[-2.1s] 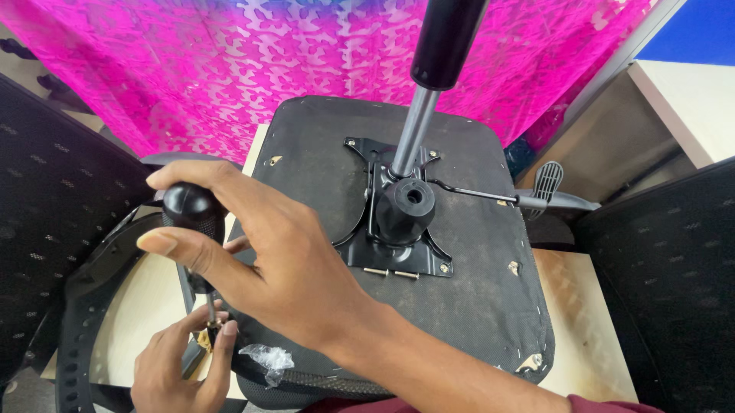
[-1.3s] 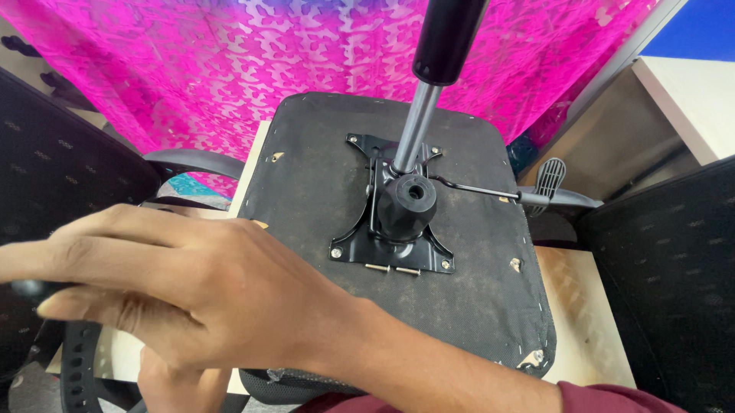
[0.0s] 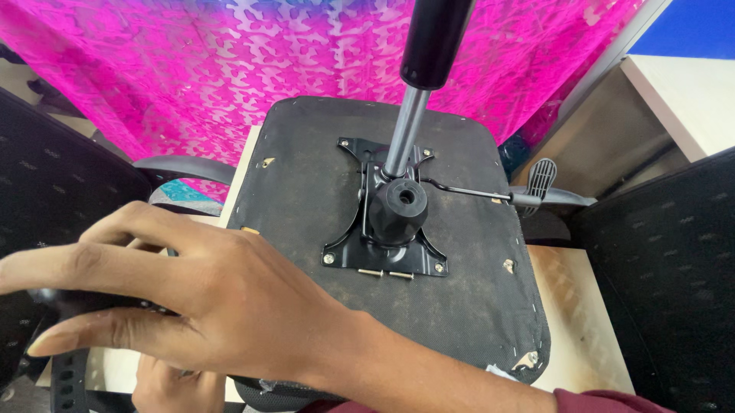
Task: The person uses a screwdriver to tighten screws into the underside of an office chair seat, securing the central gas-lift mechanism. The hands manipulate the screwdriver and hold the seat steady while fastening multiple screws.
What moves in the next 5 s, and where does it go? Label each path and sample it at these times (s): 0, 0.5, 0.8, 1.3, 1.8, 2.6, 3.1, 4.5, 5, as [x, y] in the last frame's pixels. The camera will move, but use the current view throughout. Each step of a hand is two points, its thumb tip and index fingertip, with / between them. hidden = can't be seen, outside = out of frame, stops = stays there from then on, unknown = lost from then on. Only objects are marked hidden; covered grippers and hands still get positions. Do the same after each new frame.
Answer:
black-handled screwdriver: [115, 305] [68, 335] [74, 330] [77, 301] [111, 299] [135, 264] [164, 246] [178, 243] [173, 250]
right hand: [110, 354]/[79, 303] [74, 377]/[38, 334] [61, 376]/[13, 340] [84, 336]/[36, 304] [99, 325]/[52, 292] [99, 297]/[55, 244] [126, 249]/[88, 201] [144, 215]/[107, 161] [122, 236]/[102, 188]

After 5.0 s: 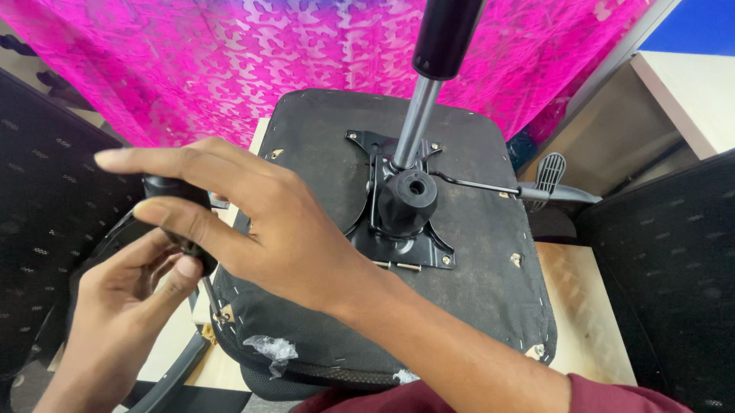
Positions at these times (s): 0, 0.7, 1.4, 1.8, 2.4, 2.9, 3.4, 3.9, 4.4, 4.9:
black-handled screwdriver: [189, 237] [197, 235] [198, 234] [201, 237] [209, 235] [212, 235] [218, 240] [211, 235] [209, 234] [218, 239]
left hand: [199, 260]/[200, 231] [190, 247]/[205, 243] [197, 249]/[207, 238] [201, 258]/[200, 240] [223, 263]/[214, 238] [213, 258]/[212, 240] [232, 273]/[199, 233] [226, 262]/[211, 242] [219, 259]/[209, 242] [232, 271]/[202, 241]
right hand: [147, 221]/[127, 174] [168, 199]/[157, 158] [172, 206]/[157, 161] [190, 213]/[165, 157] [204, 218]/[172, 170] [205, 206]/[188, 163] [203, 227]/[185, 181] [212, 213]/[185, 170] [206, 223]/[179, 166] [203, 246]/[179, 190]

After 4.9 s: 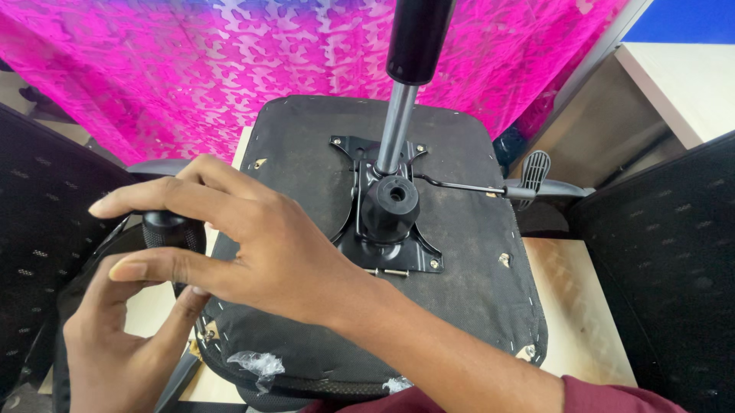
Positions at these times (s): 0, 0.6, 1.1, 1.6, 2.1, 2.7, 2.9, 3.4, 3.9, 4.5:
black-handled screwdriver: [178, 258] [170, 261] [173, 262] [172, 259] [169, 264] [170, 261] [177, 262] [170, 262] [172, 267] [162, 267]
left hand: [201, 289]/[169, 258] [176, 275]/[172, 262] [196, 286]/[166, 261] [190, 279]/[172, 258] [195, 284]/[164, 253] [193, 280]/[174, 259] [198, 286]/[158, 260] [188, 283]/[167, 261] [188, 289]/[153, 266] [174, 283]/[158, 260]
right hand: [150, 271]/[119, 214] [149, 250]/[118, 194] [142, 264]/[107, 208] [159, 240]/[116, 188] [148, 265]/[109, 213] [160, 245]/[115, 200] [156, 258]/[128, 217] [153, 246]/[115, 198] [147, 274]/[122, 224] [151, 259]/[109, 211]

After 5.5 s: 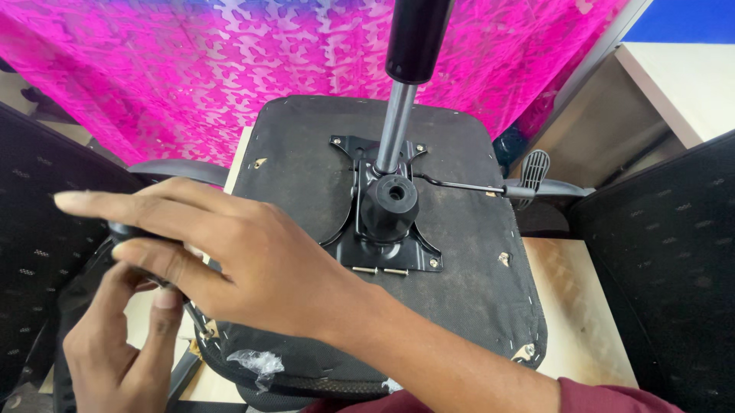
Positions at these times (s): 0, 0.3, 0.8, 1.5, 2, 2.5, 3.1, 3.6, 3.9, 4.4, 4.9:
left hand: [172, 288]/[153, 260] [173, 288]/[164, 270] [185, 295]/[140, 270] [188, 297]/[154, 271] [176, 289]/[159, 267] [193, 292]/[148, 264] [184, 297]/[134, 264] [188, 291]/[153, 267] [196, 292]/[157, 271] [177, 286]/[157, 262] [183, 285]/[152, 267]
right hand: [132, 271]/[93, 217] [136, 259]/[93, 211] [133, 285]/[113, 236] [144, 283]/[113, 232] [138, 264]/[99, 218] [138, 285]/[109, 239] [146, 274]/[107, 230] [148, 269]/[105, 218] [152, 270]/[110, 225] [153, 268]/[109, 226] [146, 261]/[111, 227]

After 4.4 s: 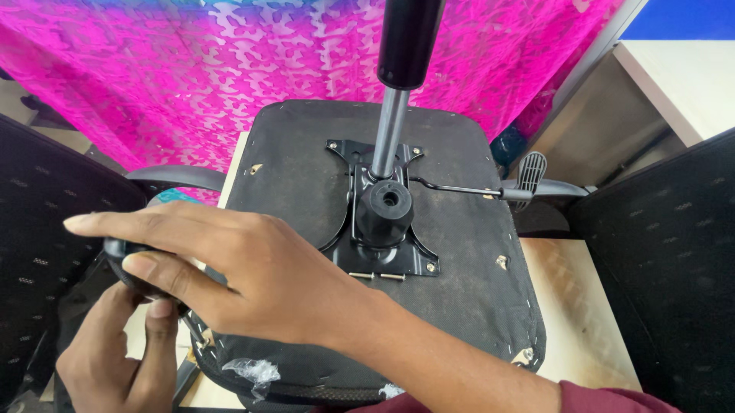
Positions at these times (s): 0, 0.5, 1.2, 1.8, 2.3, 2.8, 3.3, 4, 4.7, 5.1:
black-handled screwdriver: [153, 287] [164, 283] [158, 284] [165, 281] [165, 283] [174, 282] [171, 281] stops
left hand: [171, 293]/[151, 270] [178, 293]/[146, 275] [187, 296]/[153, 273] [192, 301]/[158, 276] [197, 304]/[148, 273] [199, 293]/[157, 271] [180, 301]/[162, 271] [188, 294]/[163, 273] [195, 294]/[161, 273] [189, 300]/[164, 279]
right hand: [145, 277]/[100, 236] [138, 271]/[102, 236] [134, 265]/[81, 222] [142, 277]/[109, 241] [157, 264]/[106, 224] [137, 272]/[109, 226] [161, 265]/[123, 233] [144, 261]/[115, 219] [150, 265]/[97, 221] [158, 263]/[115, 228]

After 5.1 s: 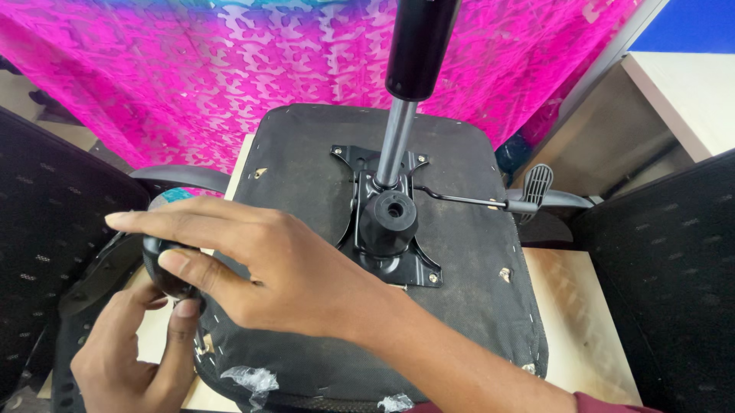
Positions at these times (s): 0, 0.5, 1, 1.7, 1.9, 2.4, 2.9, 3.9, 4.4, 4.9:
black-handled screwdriver: [177, 281] [184, 288] [172, 302] [182, 295] [182, 292] [177, 296] [171, 298] [265, 213] [312, 192] [315, 184]
silver bolt: [371, 285] [371, 285] [371, 285] [371, 285] [371, 285] [371, 285] [371, 285] [372, 292] [372, 295] [362, 307]
left hand: [194, 304]/[170, 282] [191, 311]/[160, 281] [196, 316]/[163, 286] [136, 300]/[144, 287] [169, 301]/[143, 275] [200, 314]/[150, 287] [224, 329]/[170, 276] [269, 299]/[206, 256] [362, 301]/[365, 286] [366, 306]/[357, 299]
right hand: [166, 269]/[127, 234] [149, 279]/[119, 242] [146, 310]/[115, 268] [162, 292]/[130, 260] [163, 283]/[128, 244] [162, 297]/[124, 260] [155, 299]/[121, 264] [230, 198]/[221, 152] [285, 172]/[278, 131] [290, 165]/[288, 102]

